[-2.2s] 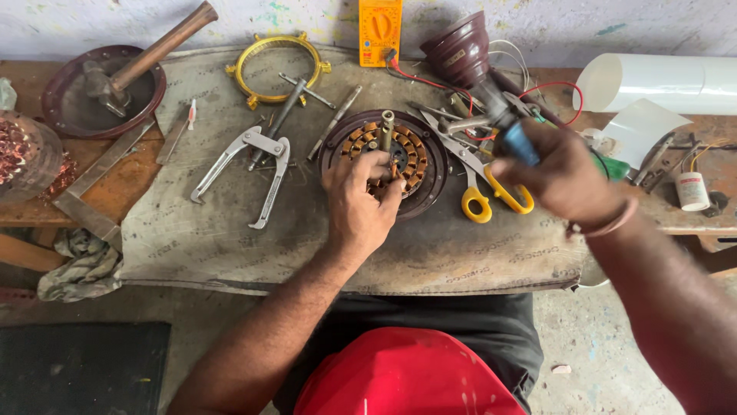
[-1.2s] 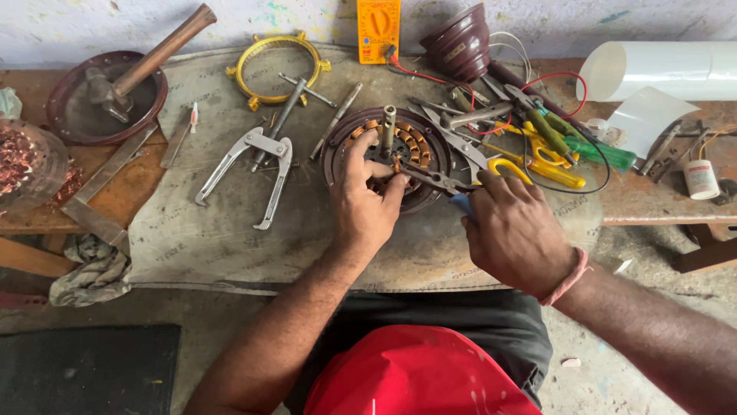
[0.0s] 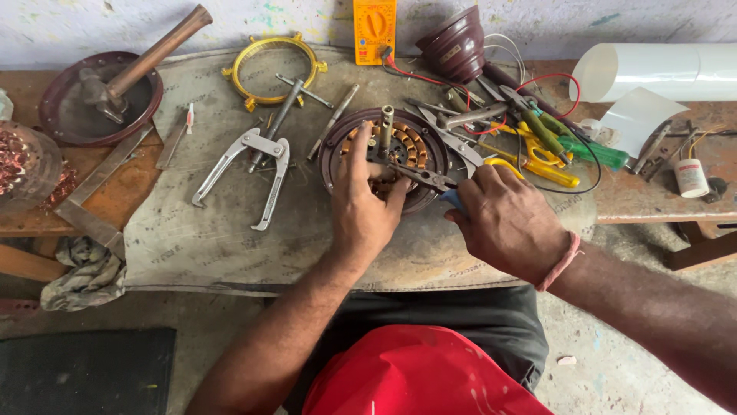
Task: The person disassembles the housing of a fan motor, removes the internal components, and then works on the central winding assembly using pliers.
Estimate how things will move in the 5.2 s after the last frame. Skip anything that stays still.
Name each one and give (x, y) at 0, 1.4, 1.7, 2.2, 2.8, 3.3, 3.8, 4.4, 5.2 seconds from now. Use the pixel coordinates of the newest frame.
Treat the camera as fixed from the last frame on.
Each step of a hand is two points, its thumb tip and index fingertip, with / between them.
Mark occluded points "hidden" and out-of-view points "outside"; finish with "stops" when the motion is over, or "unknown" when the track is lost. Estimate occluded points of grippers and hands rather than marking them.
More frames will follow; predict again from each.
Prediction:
left hand: (405, 183)/(361, 125) (397, 167)/(390, 161) (400, 166)/(392, 162) (402, 162)/(395, 161) (400, 159)/(397, 158) (397, 158)/(396, 157) (392, 160)/(393, 158) (397, 178)/(377, 138) (402, 170)/(365, 115)
right hand: (450, 221)/(467, 200) (452, 216)/(464, 194) (451, 216)/(459, 191) (451, 212)/(458, 184) (449, 209)/(461, 189) (452, 205)/(467, 191) stops

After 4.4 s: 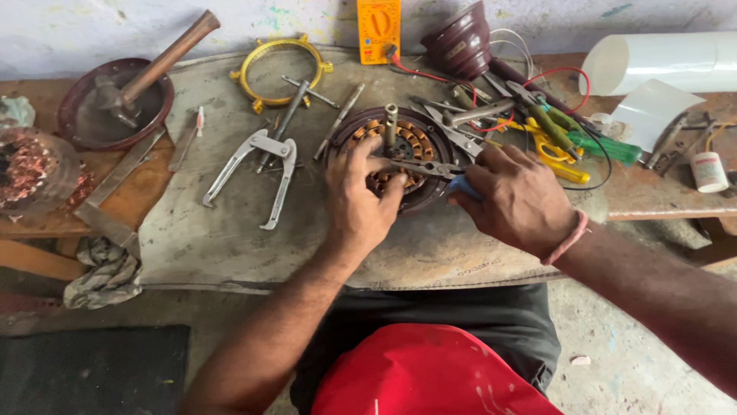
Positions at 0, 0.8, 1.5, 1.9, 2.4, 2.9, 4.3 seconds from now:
blue-handled long-nose pliers: (456, 175) (453, 173) (450, 180) (456, 176) (455, 172) (510, 136) (522, 135)
left hand: (399, 177)/(377, 138) (404, 170)/(365, 116) (402, 171)/(367, 108) (402, 171)/(366, 106) (405, 175)/(361, 109) (337, 77)/(288, 14) (389, 165)/(386, 167)
right hand: (453, 202)/(470, 187) (453, 203)/(469, 189) (451, 205)/(463, 201) (450, 206)/(471, 196) (453, 200)/(473, 188) (491, 168)/(496, 167) (496, 168)/(506, 155)

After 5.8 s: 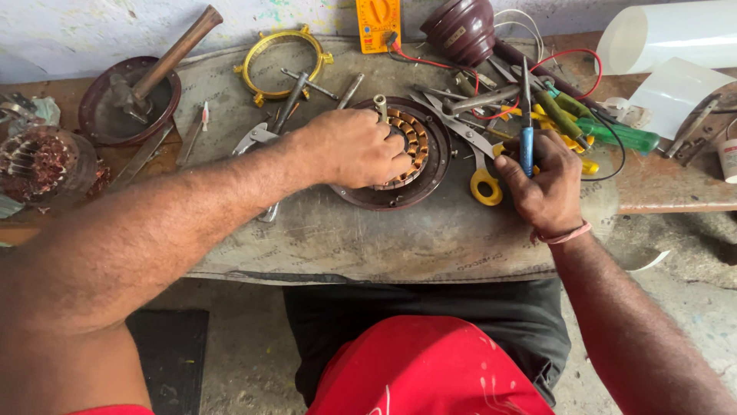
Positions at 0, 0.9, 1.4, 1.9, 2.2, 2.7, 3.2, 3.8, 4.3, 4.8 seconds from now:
blue-handled long-nose pliers: (527, 124) (524, 125) (525, 126) (524, 126) (524, 125) (526, 126) (526, 125) (507, 122) (492, 132) (492, 132)
left hand: (389, 164)/(386, 156) (395, 154)/(386, 170) (399, 153)/(389, 159) (388, 154)/(376, 148) (367, 159)/(387, 161) (377, 156)/(376, 157) (377, 159)/(377, 159) (386, 159)/(385, 151) (382, 166)/(376, 159) (378, 161)/(379, 149)
right hand: (498, 161)/(510, 147) (496, 162)/(509, 148) (496, 161)/(507, 148) (496, 161)/(508, 148) (496, 161)/(509, 147) (497, 163)/(508, 149) (497, 162)/(508, 149) (499, 162)/(512, 152) (411, 178)/(417, 138) (388, 170)/(388, 157)

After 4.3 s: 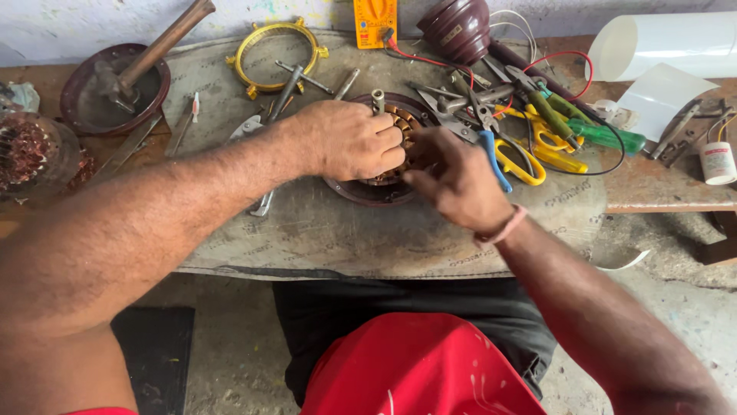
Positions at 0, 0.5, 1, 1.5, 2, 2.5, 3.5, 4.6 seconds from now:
left hand: (382, 159)/(375, 152) (378, 154)/(379, 141) (382, 157)/(377, 142) (383, 145)/(373, 146) (383, 145)/(377, 143) (384, 144)/(376, 144) (380, 154)/(376, 140) (398, 155)/(388, 146)
right hand: (411, 172)/(417, 132) (387, 164)/(387, 150) (386, 158)/(391, 144) (393, 155)/(390, 148) (396, 151)/(395, 134) (391, 152)/(392, 134) (392, 149)/(394, 142) (400, 132)/(404, 122)

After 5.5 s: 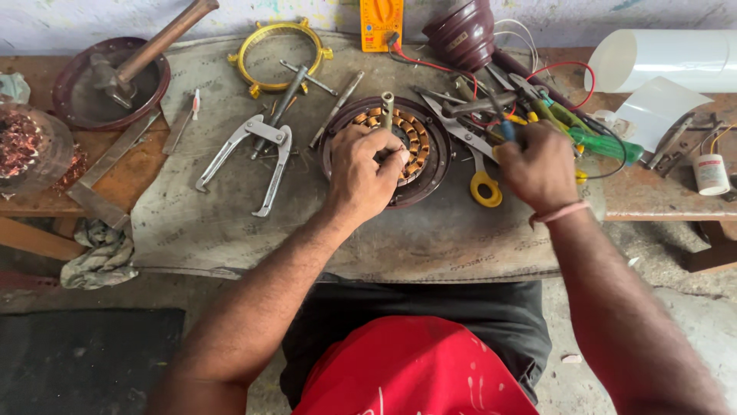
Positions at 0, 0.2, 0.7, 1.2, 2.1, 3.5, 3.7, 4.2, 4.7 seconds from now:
blue-handled long-nose pliers: (507, 124) (537, 108) (478, 167) (467, 168) (466, 170) (467, 161) (466, 163) (474, 162) (487, 193)
right hand: (509, 144)/(518, 143) (522, 150)/(521, 143) (486, 186)/(494, 170) (473, 193)/(487, 174) (467, 194)/(482, 174) (470, 182)/(483, 163) (466, 182)/(480, 166) (474, 182)/(487, 164) (477, 216)/(487, 216)

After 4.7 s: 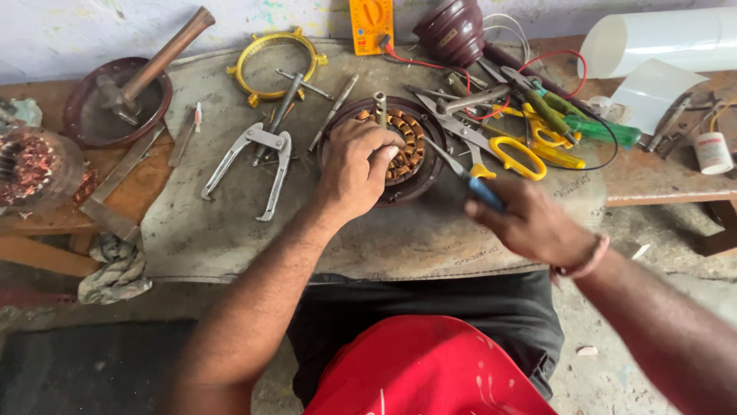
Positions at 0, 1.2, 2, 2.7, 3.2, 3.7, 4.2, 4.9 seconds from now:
blue-handled long-nose pliers: (473, 183) (425, 210) (419, 209) (424, 207) (484, 146) (451, 143) (452, 146) (451, 154)
right hand: (470, 209)/(481, 209) (433, 222)/(420, 234) (430, 226)/(409, 237) (441, 212)/(431, 238) (503, 168)/(499, 151) (476, 161)/(470, 132) (471, 163)/(472, 141) (465, 175)/(473, 153)

